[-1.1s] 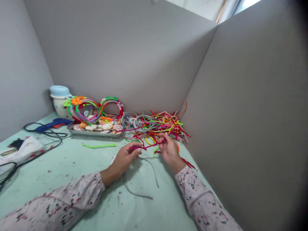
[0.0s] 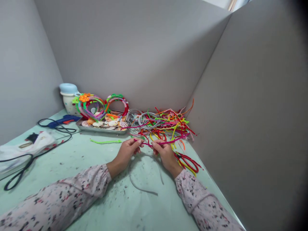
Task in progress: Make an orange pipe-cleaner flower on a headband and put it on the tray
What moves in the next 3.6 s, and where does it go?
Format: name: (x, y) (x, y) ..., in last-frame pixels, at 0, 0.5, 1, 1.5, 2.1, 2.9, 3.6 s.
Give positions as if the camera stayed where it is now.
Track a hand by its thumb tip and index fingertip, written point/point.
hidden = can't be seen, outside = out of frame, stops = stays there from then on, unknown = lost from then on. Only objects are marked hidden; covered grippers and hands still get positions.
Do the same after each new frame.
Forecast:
magenta pipe cleaner: (164, 144) (164, 142) (163, 143) (164, 141) (165, 140) (165, 138) (176, 143)
left hand: (142, 141)/(144, 142) (146, 144)/(147, 145) (143, 142)/(142, 149) (142, 141)/(140, 150) (145, 147)/(146, 145) (146, 147)/(146, 152) (144, 142)/(143, 150)
right hand: (153, 143)/(152, 146) (149, 146)/(148, 146) (150, 145)/(149, 147) (149, 146)/(149, 147) (151, 144)/(151, 147) (149, 147)/(149, 150) (149, 148)/(146, 148)

